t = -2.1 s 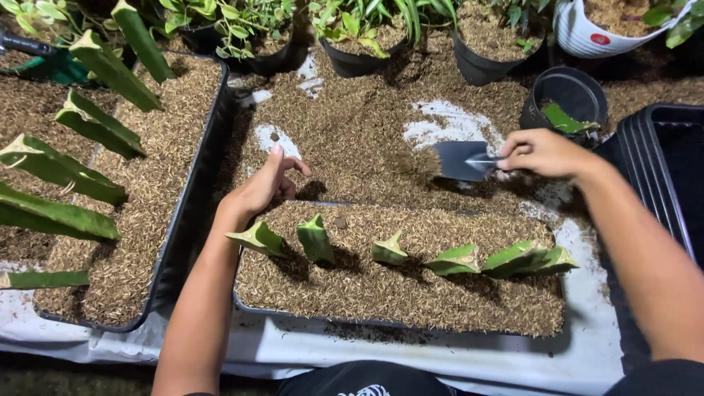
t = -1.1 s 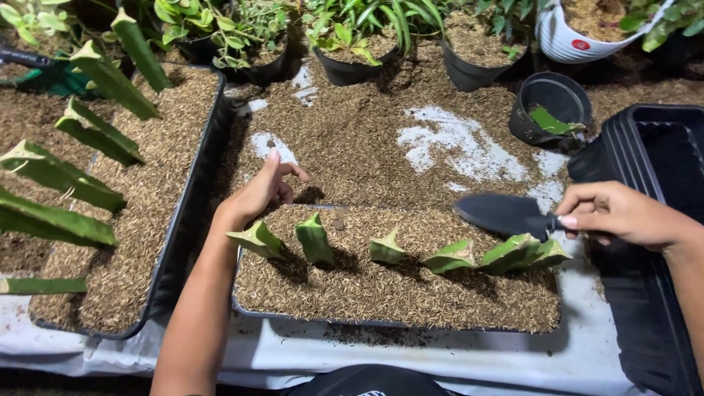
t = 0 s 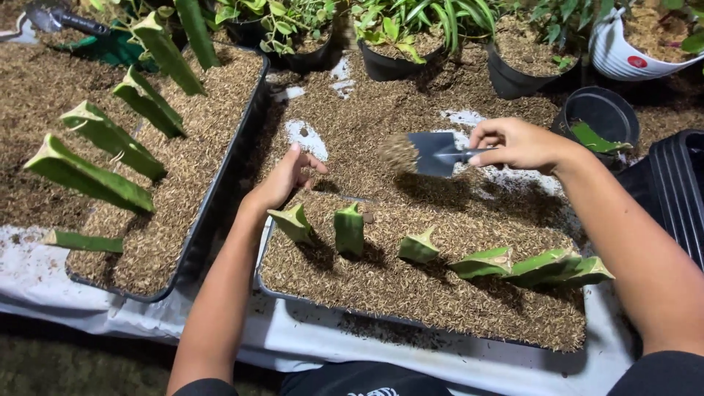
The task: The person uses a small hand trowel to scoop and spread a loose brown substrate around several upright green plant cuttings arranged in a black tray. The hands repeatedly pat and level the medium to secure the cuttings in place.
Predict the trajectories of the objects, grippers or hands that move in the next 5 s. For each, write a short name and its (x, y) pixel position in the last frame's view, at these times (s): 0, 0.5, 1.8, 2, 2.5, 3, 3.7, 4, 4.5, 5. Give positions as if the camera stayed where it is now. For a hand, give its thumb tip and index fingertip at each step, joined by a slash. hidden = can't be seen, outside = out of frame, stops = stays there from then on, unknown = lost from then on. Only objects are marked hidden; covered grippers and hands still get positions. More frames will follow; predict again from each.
small dark hand trowel: (444, 155) (380, 175) (361, 167) (443, 128) (442, 147) (464, 133) (437, 148) (469, 142) (472, 212) (350, 330)
left hand: (294, 141)/(325, 170) (292, 144)/(322, 172) (280, 153)/(294, 156) (287, 149)/(311, 167) (283, 148)/(312, 169) (289, 146)/(317, 177) (288, 144)/(318, 172) (292, 145)/(321, 177) (289, 152)/(315, 191) (291, 153)/(316, 190)
right hand: (474, 161)/(470, 149) (418, 175)/(415, 166) (392, 163)/(388, 164) (468, 135)/(469, 133) (465, 149)/(462, 147) (493, 147)/(493, 140) (451, 160)/(452, 150) (492, 155)/(490, 140) (520, 240)/(505, 223) (388, 346)/(382, 334)

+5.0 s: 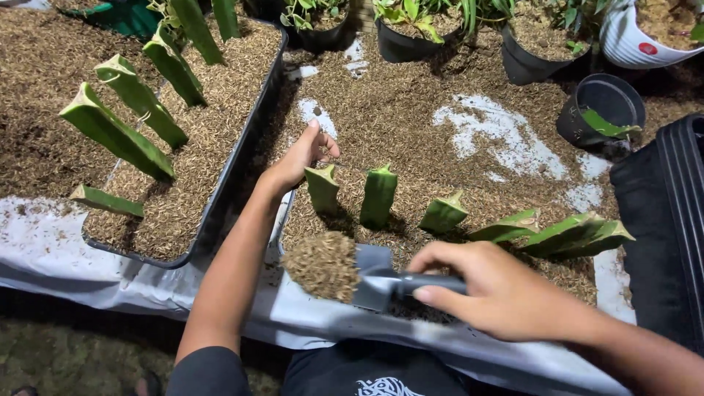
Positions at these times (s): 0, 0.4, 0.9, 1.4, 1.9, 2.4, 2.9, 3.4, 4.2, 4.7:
small dark hand trowel: (380, 279) (356, 259) (413, 261) (382, 259) (338, 245) (372, 258) (426, 265) (381, 274) (439, 265) hidden
right hand: (418, 293)/(411, 284) (392, 265)/(389, 263) (458, 271)/(446, 282) (415, 287)/(412, 268) (368, 271)/(369, 250) (412, 281)/(409, 266) (464, 286)/(464, 273) (419, 294)/(416, 282) (479, 288)/(477, 277) (689, 246)/(676, 237)

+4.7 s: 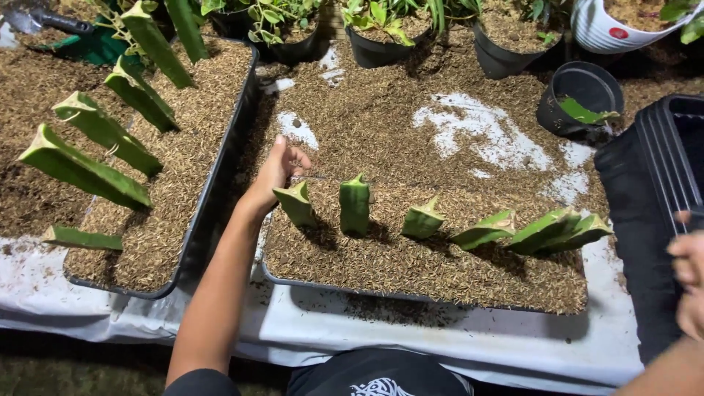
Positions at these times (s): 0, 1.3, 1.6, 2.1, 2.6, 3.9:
small dark hand trowel: hidden (485, 131) (443, 144) (467, 170) (454, 204) (533, 198)
left hand: (277, 134)/(308, 167) (272, 122)/(301, 162) (270, 124)/(298, 167) (270, 121)/(300, 168) (272, 122)/(300, 169) (263, 174)/(256, 200)
right hand: (674, 229)/(661, 221) (498, 139)/(504, 134) (464, 146)/(462, 144) (506, 172)/(492, 166) (492, 196)/(480, 198) (556, 212)/(542, 206)

